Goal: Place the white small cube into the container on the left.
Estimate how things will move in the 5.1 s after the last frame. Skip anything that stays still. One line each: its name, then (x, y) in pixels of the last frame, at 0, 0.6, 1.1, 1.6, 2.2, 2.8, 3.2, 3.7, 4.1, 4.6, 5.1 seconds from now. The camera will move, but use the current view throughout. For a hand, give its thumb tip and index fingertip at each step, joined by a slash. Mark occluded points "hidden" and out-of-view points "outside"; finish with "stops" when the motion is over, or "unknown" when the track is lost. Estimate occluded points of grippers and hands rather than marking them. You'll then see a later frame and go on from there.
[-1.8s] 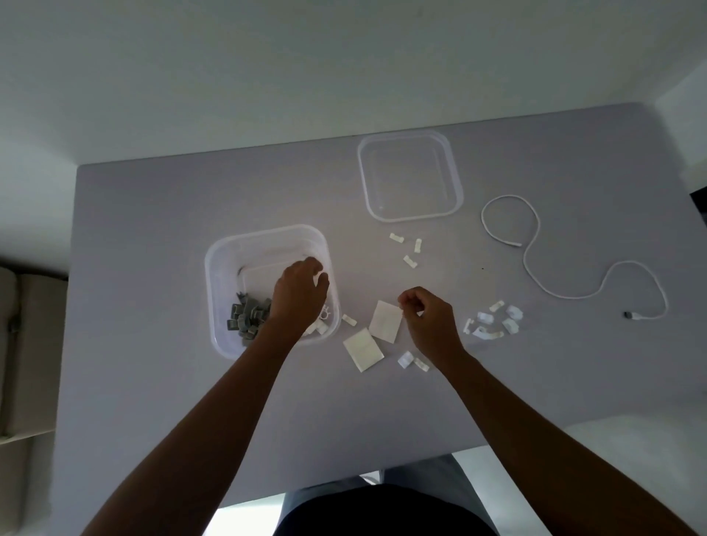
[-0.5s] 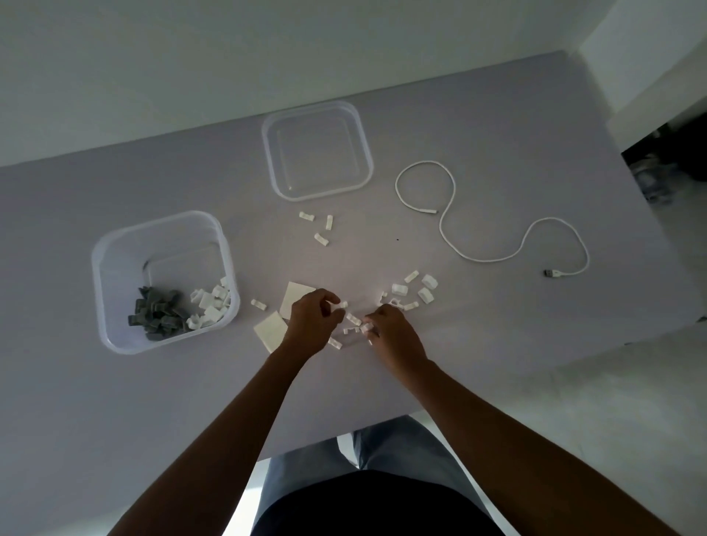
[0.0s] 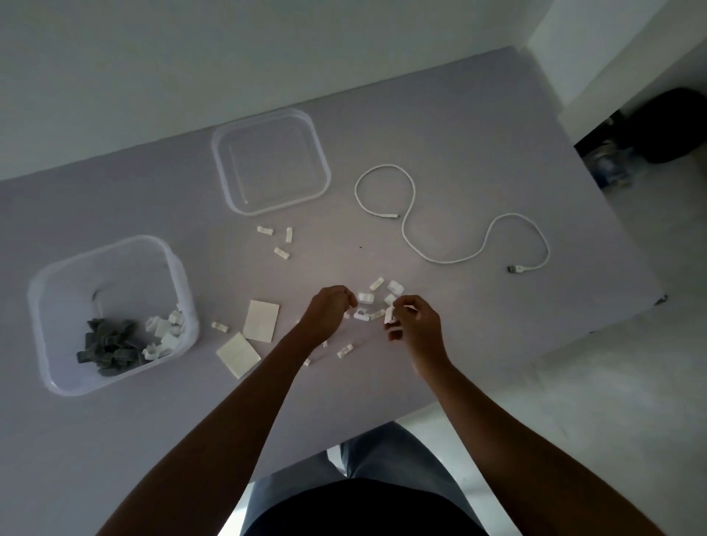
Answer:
small white cube: (366, 298) (366, 298) (366, 298) (366, 298) (366, 297) (265, 269) (65, 293) (97, 307) (132, 306) hidden hidden
small white cube: (395, 287) (395, 287) (395, 287) (395, 287) (395, 288) (341, 269) (202, 267) (141, 310) hidden hidden hidden
small white cube: (390, 298) (392, 298) (393, 300) (411, 300) (389, 295) (362, 289) (211, 286) hidden hidden hidden hidden
small white cube: (361, 316) (357, 314) (353, 313) (333, 286) (294, 285) (247, 284) (40, 314) hidden hidden hidden hidden
left hand: (340, 304)/(354, 313) (371, 318)/(364, 303) (361, 316)/(352, 307) (343, 277)/(342, 285) (366, 293)/(359, 286) (259, 272)/(266, 277) (37, 267)/(68, 300) (86, 300)/(97, 306) (112, 295)/(132, 300) (98, 287)/(156, 305) (103, 289)/(160, 299)
right hand: (395, 309)/(391, 308) (389, 301)/(395, 297) (395, 297)/(395, 299) (414, 276)/(415, 293) (394, 288)/(402, 285) (339, 263)/(343, 275) (195, 266)/(187, 280) (119, 324)/(132, 322) (156, 337)/(148, 326) (164, 317)/(152, 312) (172, 314)/(158, 304)

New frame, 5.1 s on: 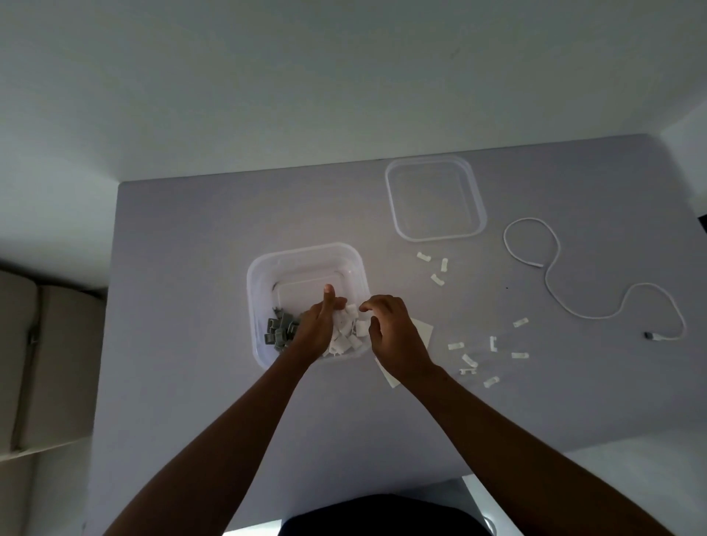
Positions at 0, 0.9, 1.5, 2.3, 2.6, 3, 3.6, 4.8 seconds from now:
narrow white clip: (423, 256) (423, 256) (425, 267) (427, 265) (414, 284) hidden hidden hidden
narrow white clip: (444, 264) (444, 264) (449, 269) (453, 266) (474, 270) hidden hidden hidden
narrow white clip: (437, 280) (437, 280) (437, 280) (437, 280) (437, 280) (439, 282) (448, 281) (393, 270)
left hand: (328, 286)/(352, 303) (416, 259)/(420, 249) (426, 267)/(421, 262) (430, 261)/(426, 256) (416, 282)/(418, 278) (389, 302)/(386, 310) (386, 331)/(379, 330) (406, 311)/(409, 321)
right hand: (374, 319)/(366, 307) (469, 277)/(447, 259) (467, 276)/(461, 274) (462, 267)/(457, 266) (479, 273)/(470, 273) (440, 272)/(448, 273) (452, 280)/(454, 284) (396, 275)/(400, 273)

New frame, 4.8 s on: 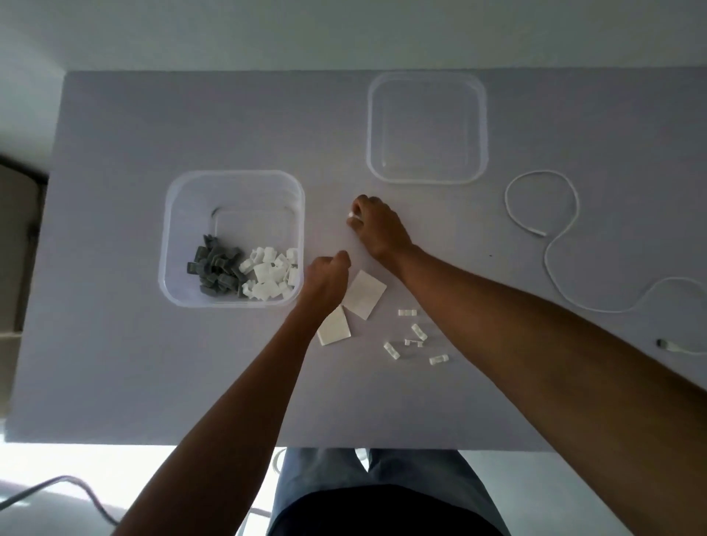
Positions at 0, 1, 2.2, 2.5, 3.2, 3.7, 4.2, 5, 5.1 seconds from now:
narrow white clip: (352, 214) (418, 244) (498, 301) (495, 301) (502, 309) stops
narrow white clip: (453, 319) (453, 319) (453, 319) (453, 319) (452, 315) (463, 317) (472, 320) (466, 311) (469, 312)
narrow white clip: (407, 313) (407, 313) (410, 312) (414, 311) (423, 307) (416, 306) hidden hidden hidden
left hand: (345, 263)/(345, 276) (394, 255)/(393, 281) (415, 311)/(401, 304) (407, 301)/(398, 302) (437, 299)/(422, 313) (429, 301)/(429, 317) (433, 298)/(421, 322) (432, 302)/(410, 319) (429, 313)/(407, 319)
right hand: (353, 221)/(360, 219) (413, 249)/(414, 237) (497, 308)/(501, 296) (497, 304)/(502, 307) (452, 319)/(467, 313) (451, 323)/(465, 314) (467, 328)/(483, 321) (470, 315)/(469, 313) (469, 313)/(470, 312)

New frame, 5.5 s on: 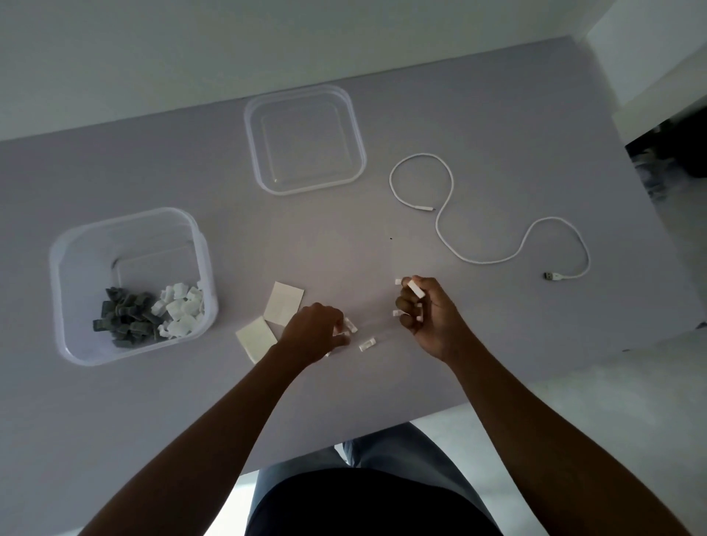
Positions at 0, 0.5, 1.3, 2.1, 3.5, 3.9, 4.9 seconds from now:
narrow white clip: (399, 281) (399, 281) (399, 281) (399, 281) (421, 303) hidden hidden
narrow white clip: (398, 313) (398, 313) (403, 304) (406, 293) hidden hidden hidden
narrow white clip: (350, 325) (350, 325) (351, 324) (354, 322) (353, 307) (348, 313) (342, 350)
left hand: (351, 333)/(338, 325) (342, 320)/(344, 324) (354, 327)/(353, 312) (352, 323)/(356, 316) (364, 317)/(356, 293) (350, 327)/(354, 301) (322, 322)/(319, 323)
right hand: (411, 283)/(408, 289) (408, 307)/(412, 309) (407, 306)/(407, 316) (411, 286)/(407, 296) (410, 296)/(425, 305) (394, 296)/(407, 319) (372, 339)/(380, 341)

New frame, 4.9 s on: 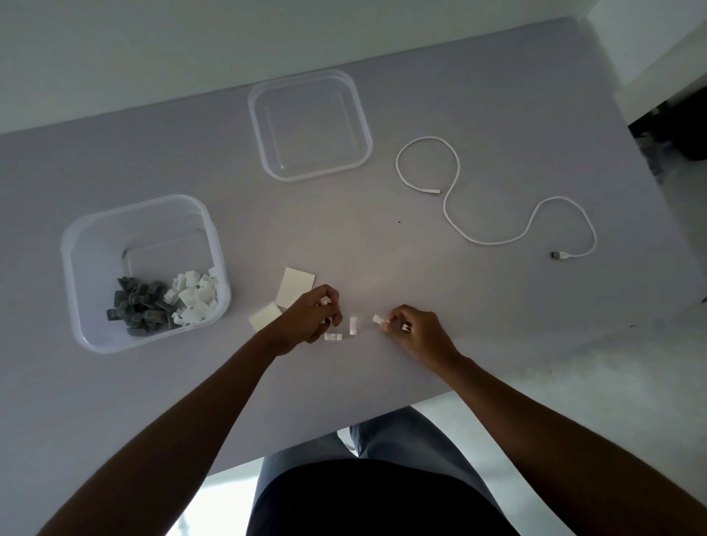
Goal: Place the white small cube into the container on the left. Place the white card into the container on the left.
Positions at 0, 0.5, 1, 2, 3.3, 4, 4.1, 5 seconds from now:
narrow white clip: (380, 320) (403, 315) (398, 316) hidden hidden hidden hidden hidden
narrow white clip: (353, 325) (353, 325) (353, 325) (202, 266) hidden hidden hidden hidden
left hand: (335, 306)/(333, 306) (338, 333)/(332, 324) (318, 341)/(311, 341) (150, 275)/(133, 285) (141, 225)/(165, 246) (207, 241)/(204, 237) (243, 270)/(236, 260) (272, 315)/(262, 313)
right hand: (385, 321)/(392, 324) (393, 303)/(401, 315) (377, 314)/(378, 313) (236, 259)/(231, 270) (196, 246)/(187, 234) (271, 264)/(270, 247) (284, 290)/(288, 262) (312, 282)/(316, 280)

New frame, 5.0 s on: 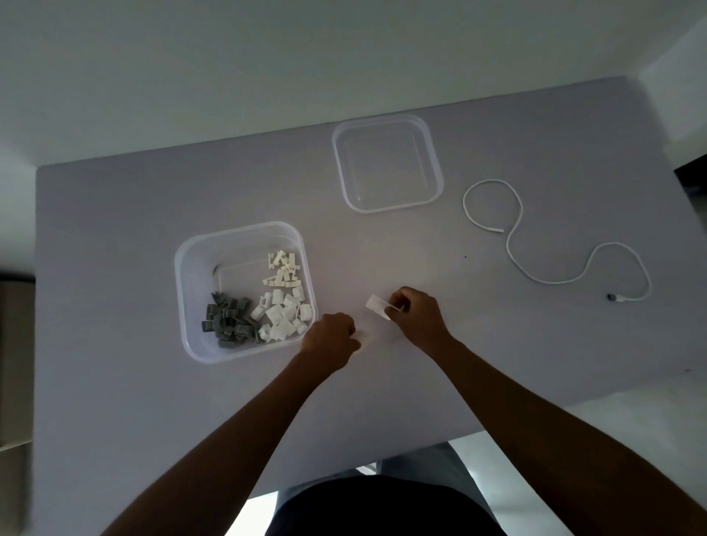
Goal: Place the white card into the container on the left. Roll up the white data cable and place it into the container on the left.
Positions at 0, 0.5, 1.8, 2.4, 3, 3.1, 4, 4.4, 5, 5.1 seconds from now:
white data cable: (531, 279) (531, 279) (531, 279) (531, 279) (531, 279) (531, 279) (620, 286) (690, 209) (511, 251) (679, 169)
white card: (381, 307) (321, 248) (237, 268) (241, 273) stops
white card: (358, 339) (253, 278) stops
left hand: (356, 337)/(346, 335) (236, 278)/(234, 276) (185, 280)/(176, 249) (205, 247)/(196, 220) (514, 262)/(516, 247) (545, 271)/(546, 256) (638, 248)/(640, 205) outside outside/(655, 199) outside/(656, 252)
right hand: (390, 309)/(394, 307) (333, 252)/(330, 242) (247, 269)/(253, 262) (261, 246)/(259, 239) (572, 279)/(566, 276) (605, 289)/(599, 288) outside outside outside outside

